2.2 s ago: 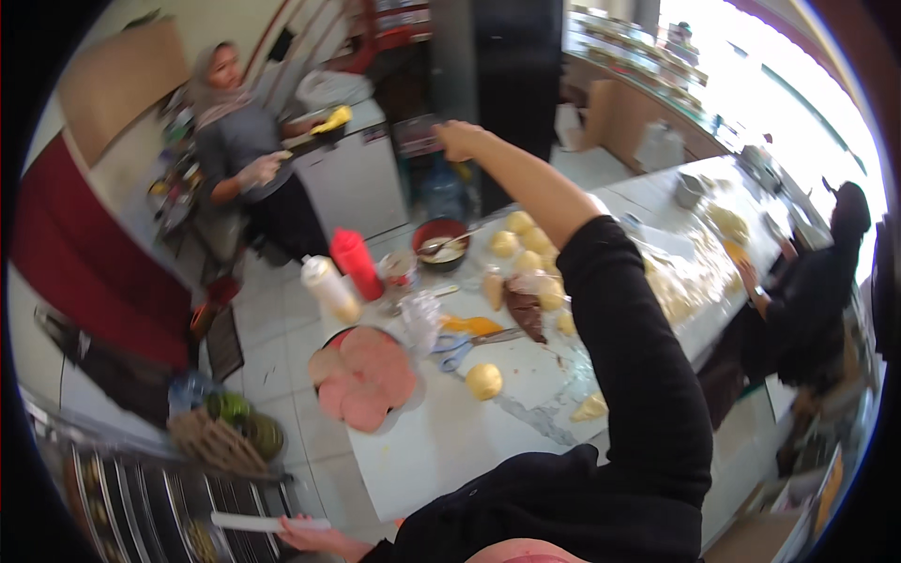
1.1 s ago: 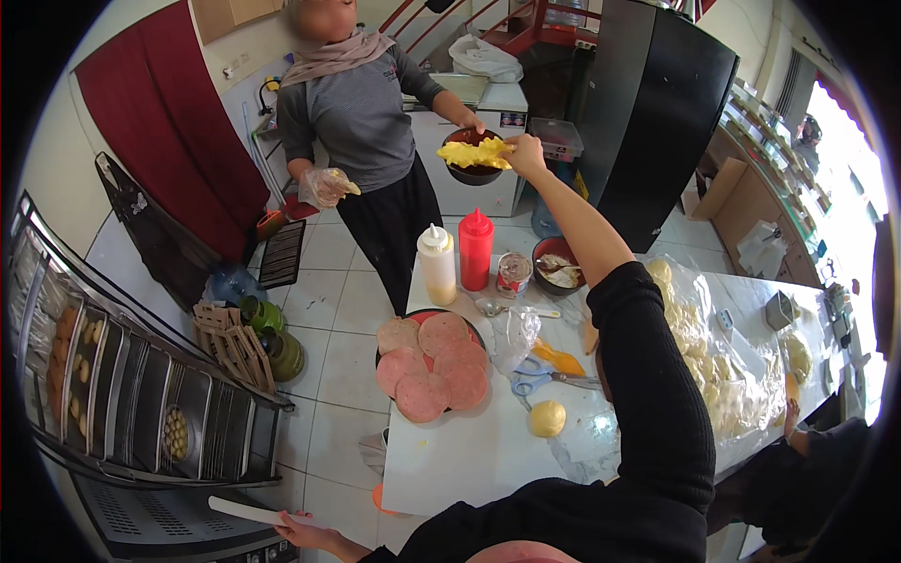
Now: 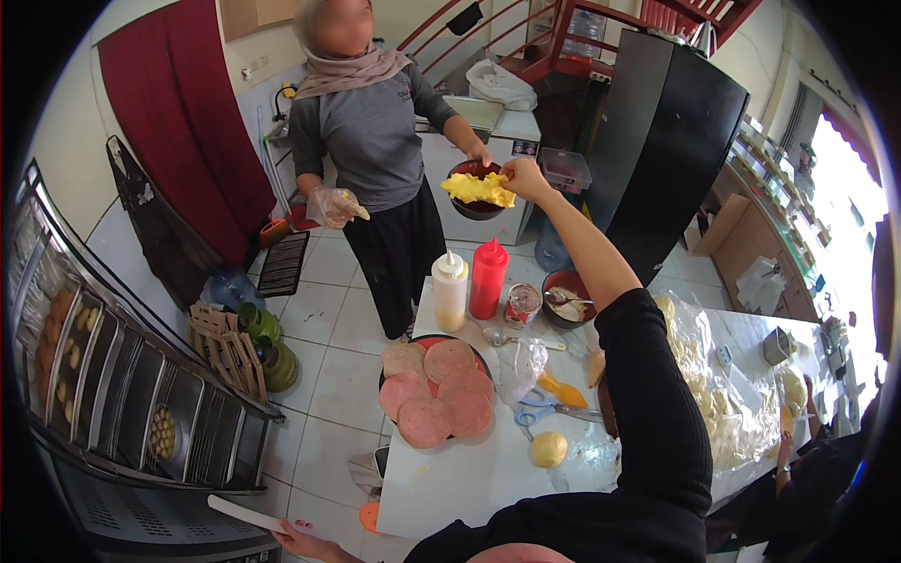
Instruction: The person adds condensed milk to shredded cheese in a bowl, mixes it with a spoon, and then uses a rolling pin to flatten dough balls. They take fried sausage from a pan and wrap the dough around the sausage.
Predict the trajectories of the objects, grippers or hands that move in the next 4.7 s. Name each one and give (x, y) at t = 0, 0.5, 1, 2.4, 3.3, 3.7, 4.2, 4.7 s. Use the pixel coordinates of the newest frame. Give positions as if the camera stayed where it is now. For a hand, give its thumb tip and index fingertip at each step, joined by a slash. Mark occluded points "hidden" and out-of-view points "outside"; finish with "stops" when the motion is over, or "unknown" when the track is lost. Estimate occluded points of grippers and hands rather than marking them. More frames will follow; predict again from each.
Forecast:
white rolling pin: (259, 519) (262, 514) (253, 494) (312, 514) (451, 503) (387, 505) (410, 495) (376, 494)
small yellow food piece: hidden (564, 268) (566, 360) stops
left hand: (278, 520)/(272, 517) (273, 514)/(273, 512) (266, 496)/(267, 491) (338, 529)/(320, 517) (461, 543)/(452, 537) (408, 538)/(401, 536) (425, 529)/(418, 526) (399, 525)/(392, 522)
right hand: (501, 184)/(503, 174) (573, 263)/(563, 262) (552, 379)/(563, 357) (527, 516)/(520, 495) (496, 452)/(488, 455) (489, 533)/(488, 503) (518, 506)/(522, 475) (559, 451)/(562, 426)

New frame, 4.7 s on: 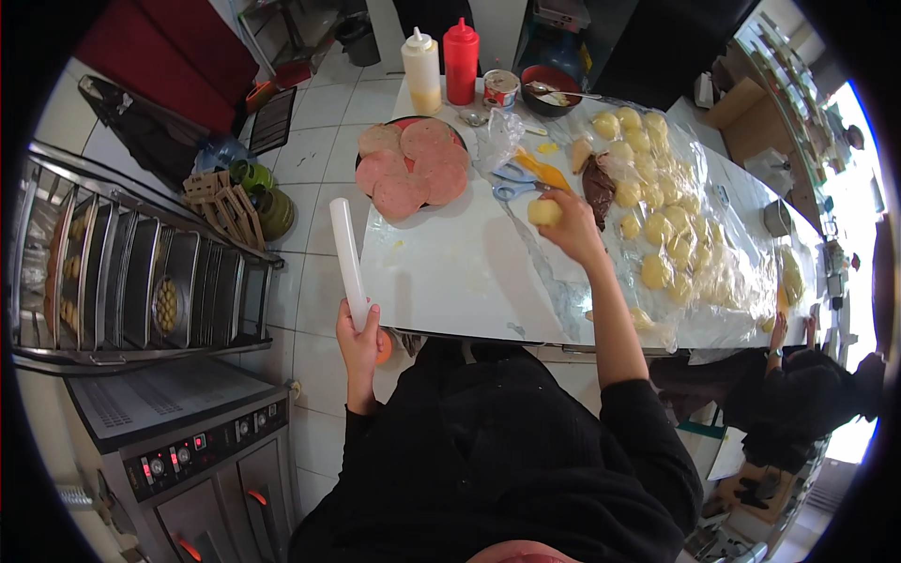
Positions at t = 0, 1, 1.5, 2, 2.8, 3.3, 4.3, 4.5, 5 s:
white rolling pin: (351, 267) (494, 243) (490, 232) (490, 257) (492, 266) (490, 225) (491, 306) (488, 324) (445, 331)
yellow dough ball: (545, 213) (489, 264) (489, 264) (489, 264) (489, 264) (489, 264) (489, 264) (489, 264) (486, 281)
left hand: (375, 304)/(367, 303) (473, 222)/(468, 188) (466, 242)/(467, 225) (476, 225)/(468, 206) (472, 256)/(463, 220) (475, 186)/(467, 153) (485, 295)/(467, 260) (473, 331)/(470, 298) (407, 341)/(418, 328)
right hand: (543, 227)/(545, 199) (521, 216)/(536, 187) (511, 216)/(523, 227) (507, 213)/(524, 191) (518, 251)/(534, 220) (517, 201)/(529, 191) (510, 318)/(514, 285) (522, 344)/(518, 318) (483, 257)/(484, 244)

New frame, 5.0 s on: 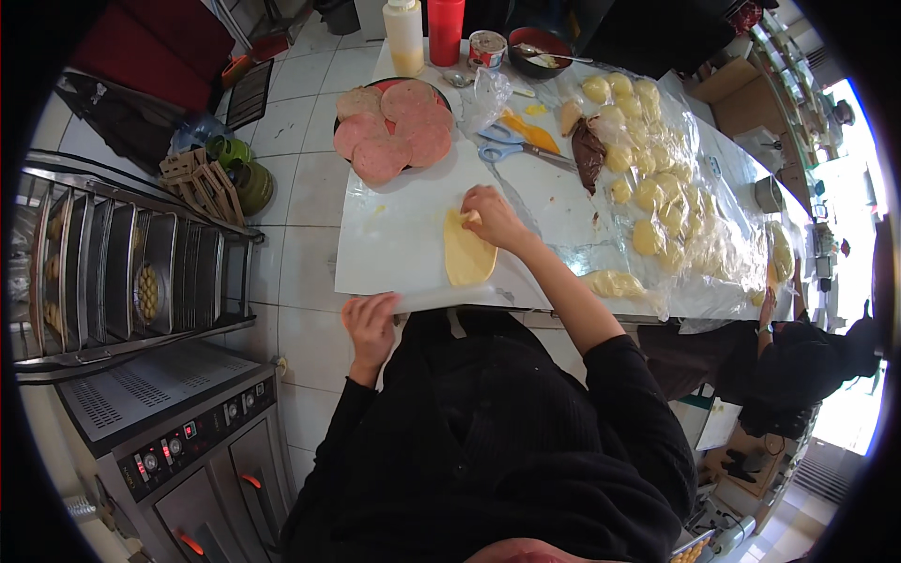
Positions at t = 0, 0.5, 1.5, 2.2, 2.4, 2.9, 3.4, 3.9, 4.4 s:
white rolling pin: (428, 300) (344, 253) (517, 219) (508, 212) (507, 228) (503, 283) (403, 241) (365, 168) (453, 190)
yellow dough ball: (469, 246) (513, 237) stops
clear plastic sheet: (664, 189) (664, 189) (664, 189) (664, 189) (664, 189) (664, 189) (664, 189) (664, 189) (613, 192)
left hand: (389, 312)/(400, 298) (330, 286)/(316, 269) (497, 207)/(500, 172) (489, 192)/(486, 189) (478, 195)/(480, 176) (473, 283)/(482, 255) (364, 277)/(360, 257) (390, 220)/(374, 203) (492, 242)/(468, 229)
right hand: (465, 221)/(465, 208) (521, 216)/(518, 206) (543, 202)/(567, 177) (517, 211)/(530, 214) (532, 194)/(545, 191) (528, 293)/(535, 264) (493, 227)/(514, 195) (627, 170)/(636, 153) (658, 123)/(672, 135)

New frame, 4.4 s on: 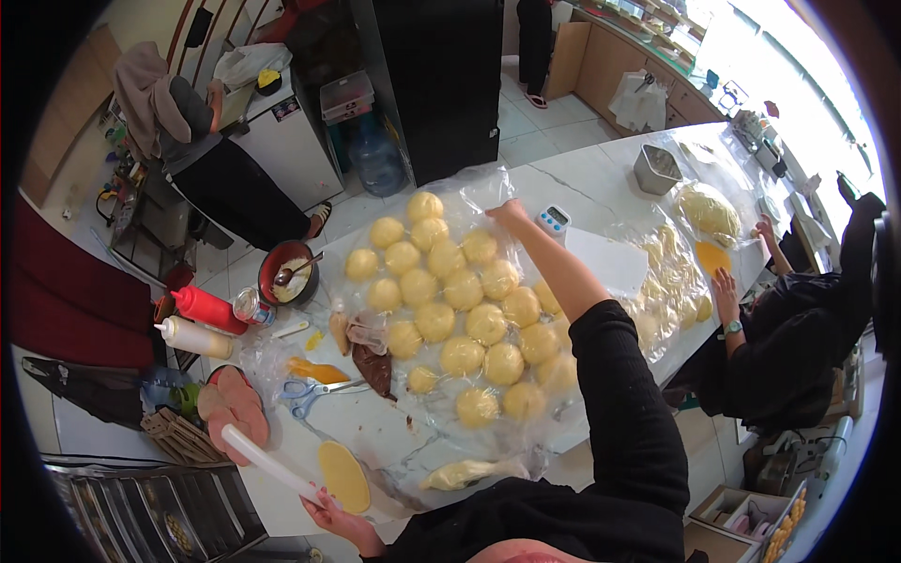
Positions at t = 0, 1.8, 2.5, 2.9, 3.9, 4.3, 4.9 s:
white rolling pin: (275, 467) (236, 462) (240, 446) (237, 441) (256, 399) (247, 412) (215, 453)
yellow dough ball: hidden (635, 260) (635, 260) (635, 260) (636, 256) (638, 238) (523, 294)
white plastic dough scraper: (607, 262) (655, 264) (633, 193) (600, 193) (601, 190) (601, 190) hidden
clear plastic sheet: (486, 310) (504, 318) stops
left hand: (320, 493)/(306, 483) (287, 492)/(268, 482) (291, 476)/(271, 466) (292, 473)/(271, 462) (301, 437)/(283, 425) (293, 444)/(282, 432) (262, 483)/(249, 474)
right hand: (484, 208)/(513, 202) (587, 242)/(602, 226) (668, 182)/(675, 174) (623, 206)/(634, 208) (631, 267)/(616, 238) (632, 249)/(625, 227) (561, 276)/(521, 251)

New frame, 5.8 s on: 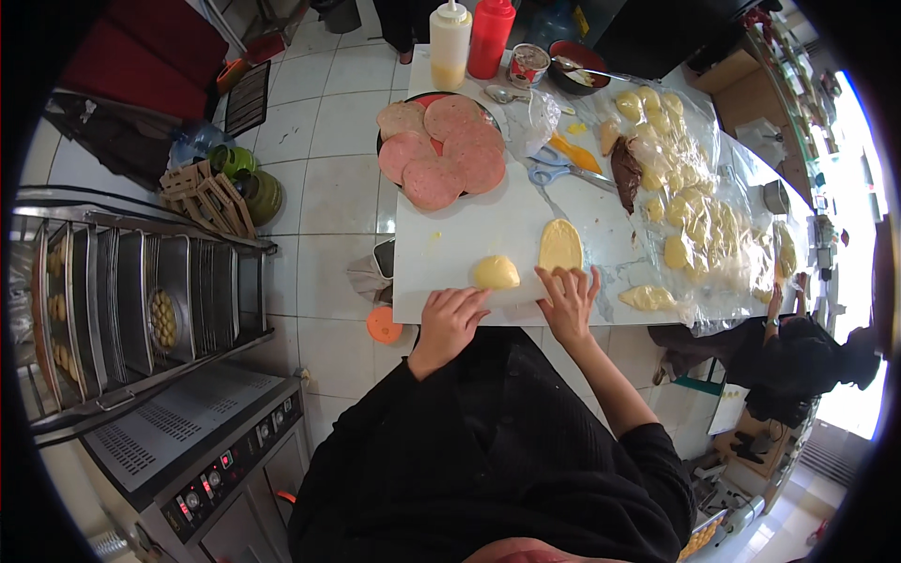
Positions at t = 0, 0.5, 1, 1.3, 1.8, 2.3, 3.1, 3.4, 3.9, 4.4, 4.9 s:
white rolling pin: (510, 296) (509, 232) (502, 216) (501, 247) (505, 296) (451, 299) (392, 239) (491, 250) (515, 228) (506, 219) (506, 265)
yellow dough ball: (496, 274) (496, 274) (496, 274) (496, 274) (496, 274) (495, 264) (506, 238) (500, 261) stops
left hand: (483, 314)/(484, 287) (484, 185)/(474, 152) (469, 184)/(454, 148) (477, 190)/(465, 155) (483, 295)/(474, 261) (397, 310)/(400, 294) (360, 281)/(342, 268) (446, 279)/(441, 259) (485, 201)/(474, 168) (479, 182)/(458, 146) (488, 218)/(475, 185)
right hand: (537, 302)/(540, 270) (528, 191)/(554, 165) (514, 232)/(516, 212) (514, 253)/(514, 226) (529, 302)/(536, 268) (498, 249)/(488, 230) (514, 286)/(498, 257) (531, 291)/(549, 257) (542, 202)/(557, 174) (509, 223)/(526, 224) (513, 236)/(523, 206)

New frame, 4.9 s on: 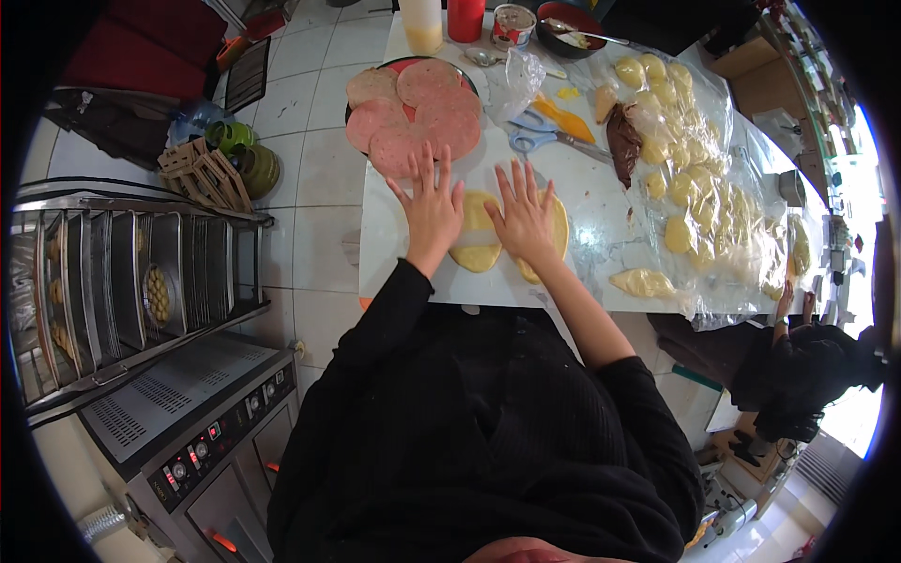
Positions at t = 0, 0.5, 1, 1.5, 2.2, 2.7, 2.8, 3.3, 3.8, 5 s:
white rolling pin: (477, 238) (480, 282) (487, 193) (481, 183) (597, 226) (593, 228) (593, 228) (593, 228) hidden hidden
left hand: (460, 187)/(444, 151) (454, 291)/(463, 260) (469, 160)/(457, 123) (497, 244)/(492, 204) (495, 223)/(484, 183) (505, 264)/(487, 226) (505, 268)/(488, 230) (482, 285)/(465, 253) (390, 508)/(375, 513) (612, 522)/(618, 523)
right hand: (488, 206)/(500, 173) (517, 291)/(505, 269) (518, 156)/(536, 134) (487, 179)/(506, 178) (570, 233)/(595, 213) (512, 275)/(524, 235) (504, 263)/(510, 223) (478, 259)/(468, 236) (346, 477)/(333, 480) outside

